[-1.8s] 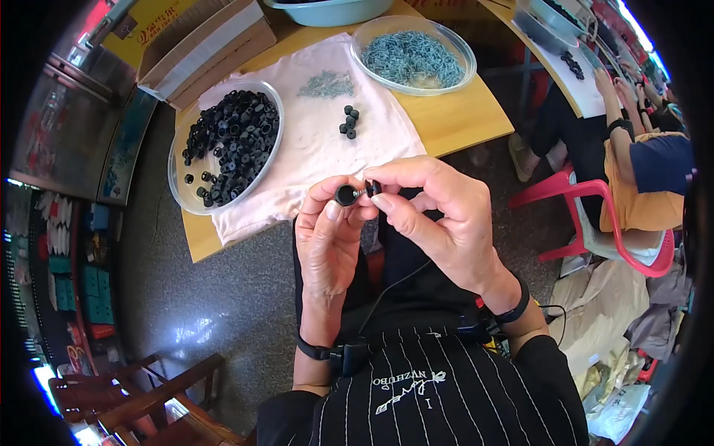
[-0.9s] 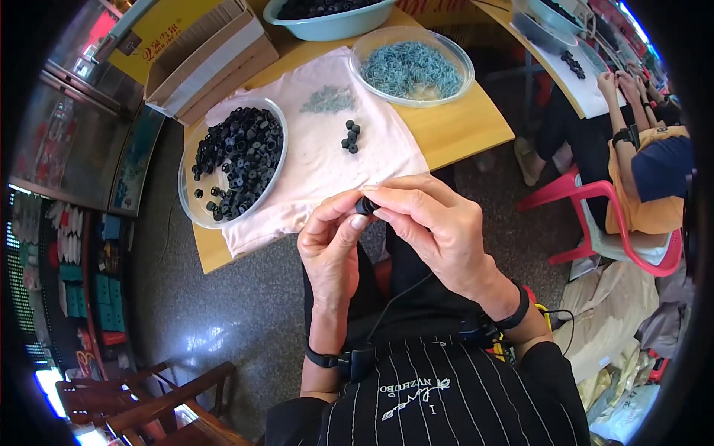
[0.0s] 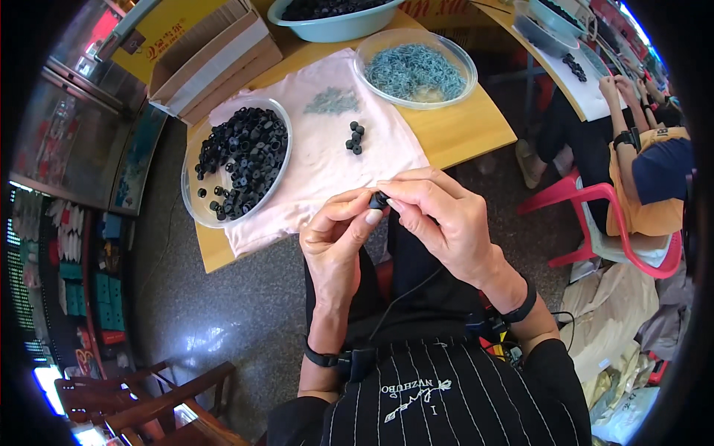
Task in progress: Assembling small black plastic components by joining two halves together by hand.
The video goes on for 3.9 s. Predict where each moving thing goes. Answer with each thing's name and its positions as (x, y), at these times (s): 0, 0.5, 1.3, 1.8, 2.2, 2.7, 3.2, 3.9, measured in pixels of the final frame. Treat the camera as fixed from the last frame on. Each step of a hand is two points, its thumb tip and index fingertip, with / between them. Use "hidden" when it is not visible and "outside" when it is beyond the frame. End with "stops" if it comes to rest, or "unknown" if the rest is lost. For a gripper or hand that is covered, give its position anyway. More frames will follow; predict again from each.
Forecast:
black plastic cap: (376, 202) (384, 193) (353, 22) hidden hidden hidden hidden hidden
black plastic insert: (383, 198) (389, 190) (358, 21) hidden hidden hidden hidden hidden
small black plastic part: hidden hidden hidden hidden (283, 147) (292, 129) hidden hidden
left hand: (375, 219)/(367, 201) (381, 211)/(371, 194) (337, 191)/(333, 179) (351, 189)/(350, 177) (355, 190)/(351, 183) (356, 187)/(353, 180) (264, 197)/(264, 183) (277, 191)/(261, 171)
right hand: (396, 207)/(389, 188) (395, 205)/(393, 182) (357, 32)/(362, 24) (324, 35)/(325, 24) (286, 149)/(281, 140) (292, 135)/(288, 127) (321, 151)/(312, 139) (286, 174)/(275, 159)

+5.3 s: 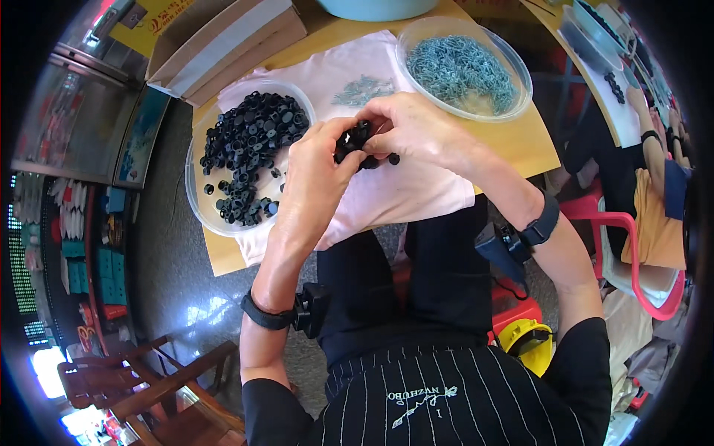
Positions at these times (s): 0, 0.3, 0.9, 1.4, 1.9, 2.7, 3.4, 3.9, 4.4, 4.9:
handful of black plastic parts: (354, 140) (361, 148) (363, 154) (361, 156) (358, 150) stops
black plastic insert: hidden hidden hidden hidden hidden (367, 178) (376, 193) (397, 193) (427, 170) (422, 170)
left hand: (359, 154)/(355, 120) (365, 164)/(360, 128) (360, 184)/(361, 153) (343, 201)/(347, 181) (343, 223)/(342, 205) (368, 193)/(362, 177) (366, 199)/(367, 188) (382, 190)/(391, 190) (340, 119)/(332, 108) (337, 121)/(335, 115)
right hand: (374, 147)/(362, 131) (378, 151)/(363, 131) (392, 145)/(379, 129) (376, 134)/(375, 127) (408, 177)/(409, 169) (385, 179)/(381, 169) (385, 196)/(388, 184) (408, 208)/(395, 181) (440, 181)/(438, 172) (434, 182)/(437, 173)

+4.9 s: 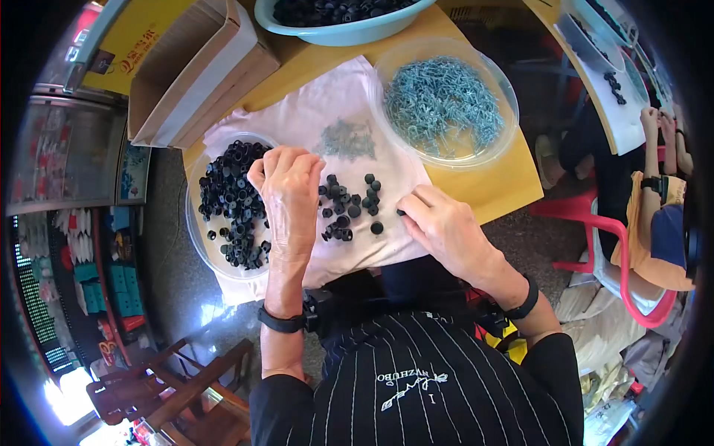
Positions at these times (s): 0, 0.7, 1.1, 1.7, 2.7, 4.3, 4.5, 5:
black plastic insert: (400, 212) (402, 205) (403, 201) (386, 244) (374, 254) (382, 261) (373, 269) (362, 280)
small metal spring: hidden (356, 211) (376, 238) (374, 253) (369, 257) (373, 265) (362, 275) (354, 281)
black plastic cap: hidden hidden hidden hidden hidden (362, 263) (350, 271) (348, 271)
left hand: (318, 166)/(315, 162) (350, 218)/(348, 211) (366, 247)/(366, 236) (363, 264)/(362, 253) (365, 264)/(358, 260) (360, 273)/(352, 254) (340, 280)/(342, 260) (338, 279)/(341, 256)
right hand: (412, 220)/(414, 215) (412, 213)/(410, 197) (410, 208)/(409, 193) (404, 248)/(386, 233) (385, 261)/(373, 246) (393, 268)/(383, 248) (384, 278)/(374, 259) (370, 288)/(364, 271)

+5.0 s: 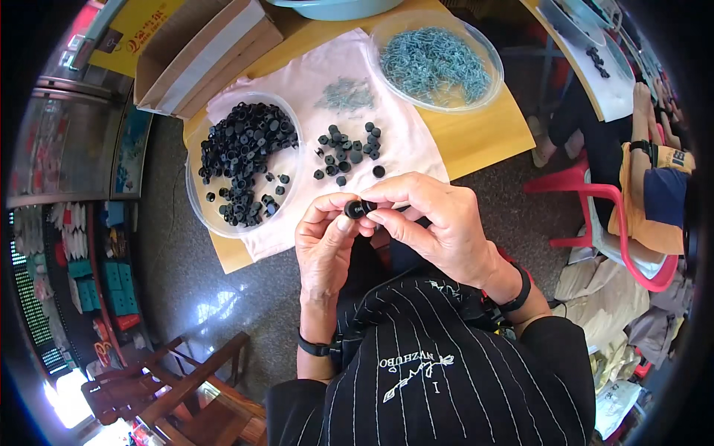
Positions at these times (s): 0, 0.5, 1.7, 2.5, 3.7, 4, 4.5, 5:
black plastic insert: (369, 207) (373, 201) (378, 191) (377, 181) hidden hidden hidden hidden
black plastic cap: (353, 210) (365, 205) (372, 195) (373, 185) hidden hidden hidden hidden
black plastic insert: hidden hidden hidden (341, 178) (345, 183) (360, 193) (376, 189) (409, 164)
left hand: (343, 217)/(346, 195) (362, 216)/(351, 193) (369, 210)/(362, 192) (371, 197)/(365, 186) (349, 192)/(341, 185) (355, 202)/(353, 188) (357, 186)/(379, 183) (353, 124)/(353, 118)
right hand: (377, 218)/(371, 195) (385, 210)/(378, 193) (390, 195)/(381, 185) (385, 192)/(379, 170) (354, 128)/(352, 117) (372, 191)/(363, 183) (387, 198)/(376, 177) (413, 170)/(414, 161)

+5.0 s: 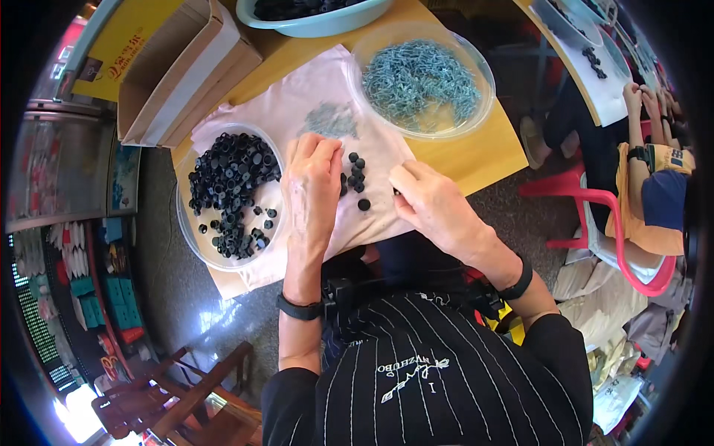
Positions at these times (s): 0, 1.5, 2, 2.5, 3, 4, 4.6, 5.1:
black plastic insert: (396, 191) (360, 264) (347, 274) (362, 243) (398, 210) (377, 213) (367, 211) (342, 222)
small metal spring: hidden (353, 273) (339, 279) (358, 249) (361, 240) (368, 218) (359, 220) (332, 226)
black plastic cap: hidden hidden hidden hidden (330, 195) (358, 230) (345, 222) (330, 224)
left hand: (338, 151)/(337, 145) (352, 279)/(343, 274) (337, 286)/(326, 286) (353, 259)/(343, 246) (336, 203)/(325, 194) (357, 243)/(348, 226) (341, 237)/(335, 214) (325, 236)/(319, 212)
right hand: (400, 196)/(401, 189) (379, 262)/(359, 257) (366, 274)/(346, 266) (374, 245)/(361, 238) (410, 217)/(400, 204) (393, 216)/(375, 201) (385, 214)/(366, 201) (349, 233)/(346, 218)

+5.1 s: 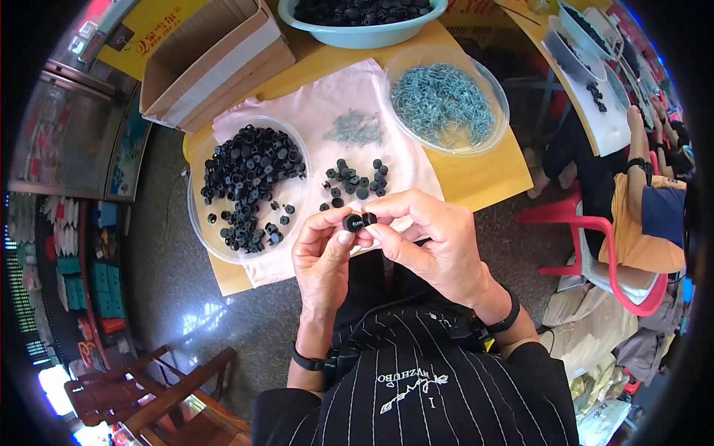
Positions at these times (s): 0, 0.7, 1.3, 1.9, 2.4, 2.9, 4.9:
black plastic insert: (369, 220) (375, 220) (383, 221) (386, 215) (388, 212) (387, 213) hidden
black plastic cap: (353, 223) (366, 223) (377, 224) (381, 219) (384, 215) (383, 215) hidden
left hand: (346, 235)/(342, 211) (361, 236)/(354, 214) (371, 237)/(369, 218) (378, 234)/(373, 216) (378, 229)/(374, 215) (378, 229)/(374, 215) (357, 210)/(357, 191)
right hand: (376, 230)/(374, 216) (386, 234)/(384, 212) (397, 230)/(391, 212) (397, 233)/(392, 207) (396, 225)/(393, 199) (394, 226)/(389, 200) (402, 216)/(396, 205)

